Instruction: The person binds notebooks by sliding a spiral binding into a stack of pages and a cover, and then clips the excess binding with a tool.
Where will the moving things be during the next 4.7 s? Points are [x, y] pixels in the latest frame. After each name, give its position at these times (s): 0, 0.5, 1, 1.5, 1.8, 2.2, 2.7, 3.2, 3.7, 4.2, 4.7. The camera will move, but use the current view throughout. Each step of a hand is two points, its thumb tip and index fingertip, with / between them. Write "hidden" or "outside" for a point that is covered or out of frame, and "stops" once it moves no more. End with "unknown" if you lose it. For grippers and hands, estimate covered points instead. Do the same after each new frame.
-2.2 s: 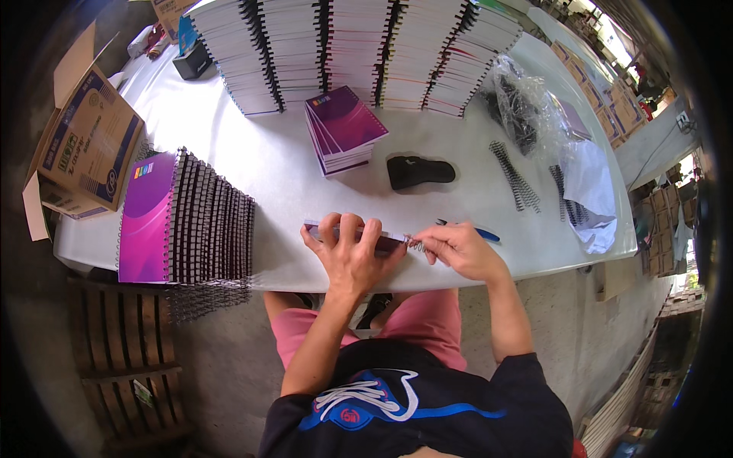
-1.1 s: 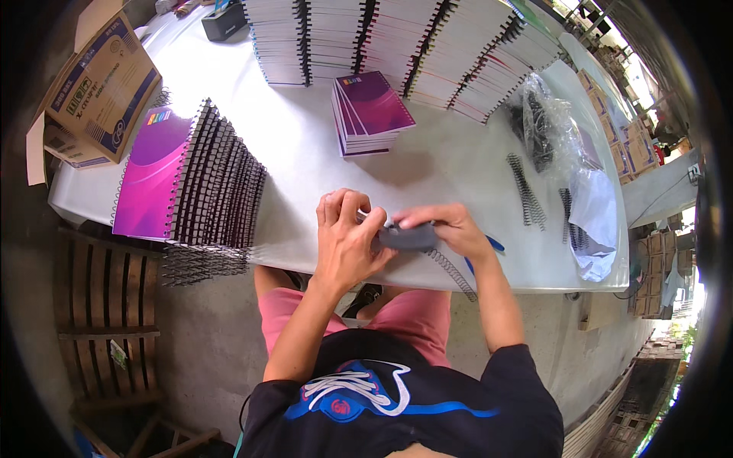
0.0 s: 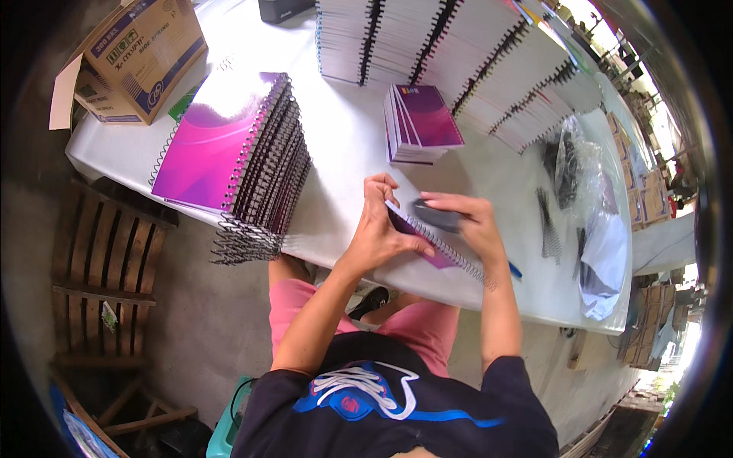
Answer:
purple notebook: [419, 237] [425, 235] [431, 211] [417, 196] [420, 192] [426, 224] [206, 114] [207, 141] stops
purple notebook: [429, 116] [429, 116] [429, 116] [429, 116] [429, 116] [429, 116] [429, 116] [430, 114] [409, 168] [412, 232] [405, 234]
black spiral coil: [449, 251] [436, 235] [444, 203] [434, 194] [434, 194] [437, 202] [160, 107] [172, 123] stops
black spiral coil: hidden hidden hidden hidden hidden hidden hidden hidden hidden [542, 203] [518, 216]
black spiral coil: hidden hidden hidden hidden hidden hidden hidden hidden hidden [536, 196] [467, 160]
black rubber pad: [438, 215] [420, 196] [445, 195] stops
blue-handled cutting pliers: [513, 270] [513, 270] [495, 259] [443, 262] [429, 278] [521, 270] stops
left hand: [432, 255]/[391, 192] [428, 238]/[393, 192] [413, 216]/[405, 200] [401, 226]/[397, 221] [404, 225]/[388, 221] [352, 228]/[349, 201] [144, 209]/[119, 172] [156, 211]/[128, 174] [444, 274]/[440, 227] [439, 240]/[418, 226] [433, 243]/[412, 224]
right hand: [448, 225]/[428, 209] [453, 210]/[436, 182] [482, 276]/[496, 253] [423, 282]/[429, 247] [431, 291]/[412, 264] [468, 256]/[489, 223] [251, 57]/[265, 30] [435, 97]/[458, 86] [432, 184]/[441, 164] [543, 219]/[551, 204] [489, 246]/[483, 210]

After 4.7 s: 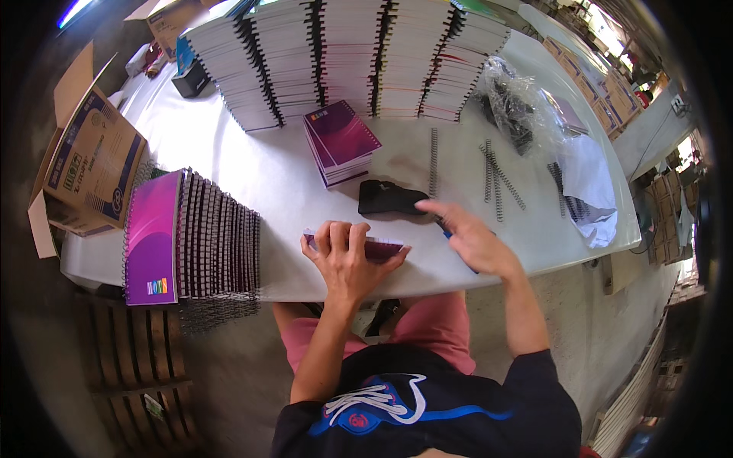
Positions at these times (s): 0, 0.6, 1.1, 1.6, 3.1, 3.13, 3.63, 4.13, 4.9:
purple notebook: [366, 247] [366, 247] [367, 245] [373, 249] [370, 251] [375, 248] [380, 252] [374, 240] [364, 220]
black spiral coil: [476, 185] [423, 235] [429, 244] [435, 258] [422, 258] [418, 251] [395, 251] [379, 222] [375, 217]
black rubber pad: [393, 198] [393, 198] [393, 198] [393, 198] [380, 241] [375, 228] [370, 231] [355, 219] [355, 219]
blue-handled cutting pliers: [449, 234] [449, 234] [449, 234] [449, 234] [449, 234] [449, 234] [449, 234] [457, 236] [375, 309]
left hand: [397, 246]/[366, 237] [400, 246]/[369, 240] [402, 248]/[369, 239] [392, 253]/[366, 239] [390, 262]/[340, 226] [391, 262]/[337, 225] [388, 264]/[327, 226] [352, 237]/[344, 231] [360, 255]/[347, 241]
right hand: [453, 227]/[430, 196] [414, 243]/[406, 232] [422, 255]/[408, 237] [416, 222]/[406, 209] [391, 230]/[378, 225] [389, 229]/[377, 223] [364, 236]/[342, 228] [459, 252]/[466, 224] [387, 309]/[375, 273]

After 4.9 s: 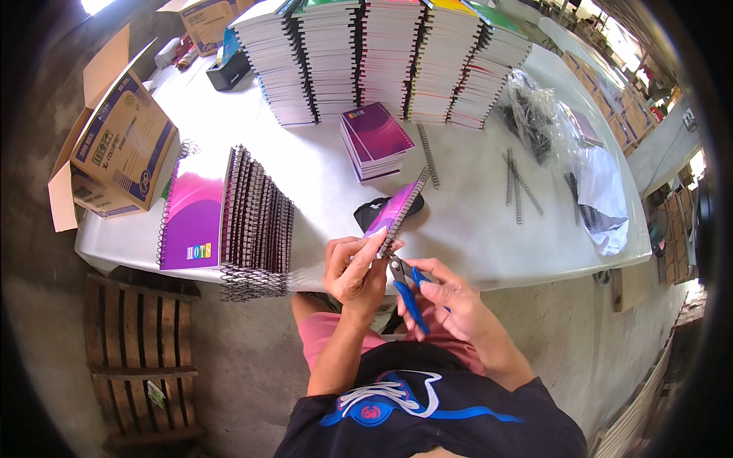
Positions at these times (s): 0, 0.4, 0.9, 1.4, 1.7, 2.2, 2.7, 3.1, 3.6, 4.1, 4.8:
purple notebook: [394, 213] [383, 216] [287, 91] [193, 208] stops
purple notebook: [378, 132] [378, 132] [378, 132] [378, 132] [378, 132] [390, 119] [401, 257] [385, 253] [386, 258] stops
black spiral coil: [404, 211] [375, 195] [271, 119] [221, 205] stops
black spiral coil: [428, 156] [428, 156] [428, 156] [428, 156] [428, 156] [428, 156] [428, 156] [428, 138] [429, 232] [423, 246] [448, 256]
blue-handled cutting pliers: [409, 289] [477, 241] stops
left hand: [389, 245]/[381, 228] [325, 241]/[316, 221] [161, 273]/[145, 245] [174, 285]/[160, 228] [174, 267]/[164, 225] [301, 444]/[253, 424] [429, 262]/[391, 249] [415, 252]/[385, 248] [418, 252]/[389, 253] [421, 256]/[388, 249] [415, 261]/[386, 251]
right hand: [416, 293]/[406, 260] [459, 247]/[469, 217] [287, 5]/[263, 4] [211, 104]/[201, 91] [221, 143]/[220, 126] [391, 123]/[408, 114] [435, 177]/[433, 148] [424, 150]/[421, 135] [436, 242]/[422, 229] [436, 254]/[418, 244] [412, 224]/[395, 202]

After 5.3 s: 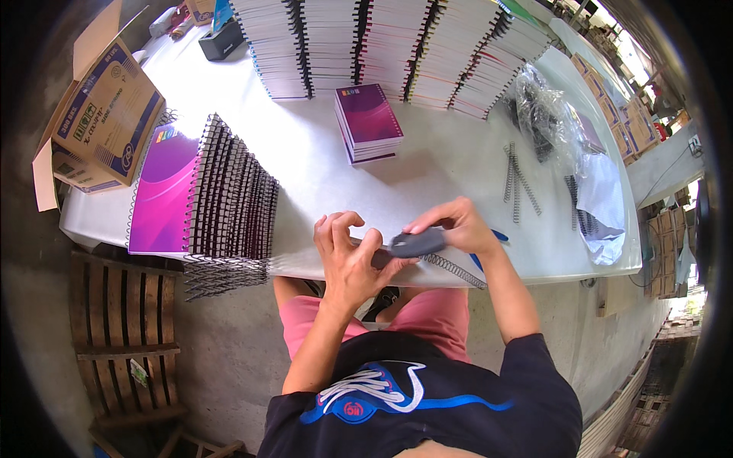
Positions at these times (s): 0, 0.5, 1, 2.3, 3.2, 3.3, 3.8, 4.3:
purple notebook: [384, 255] [386, 250] [390, 245] [365, 222] [386, 226] [387, 224] [149, 146] [171, 181]
black spiral coil: [454, 269] [435, 269] [415, 268] [375, 219] [387, 204] [390, 200] [109, 157] [139, 168]
black rubber pad: [417, 243] [462, 260] [392, 234] [373, 196] stops
blue-handled cutting pliers: [487, 243] [487, 243] [487, 243] [348, 295] [455, 246] [458, 272] stops
left hand: [409, 260]/[374, 247] [413, 261]/[376, 240] [410, 255]/[351, 209] [369, 238]/[349, 242] [329, 230]/[308, 211] [325, 239]/[317, 215] [126, 283]/[92, 262] [167, 236]/[136, 223]
right hand: [428, 248]/[416, 239] [445, 250]/[449, 249] [408, 223]/[401, 217] [392, 289]/[385, 256] [463, 246]/[471, 223] [462, 236]/[467, 207] [216, 62]/[225, 31] [242, 116]/[251, 79]

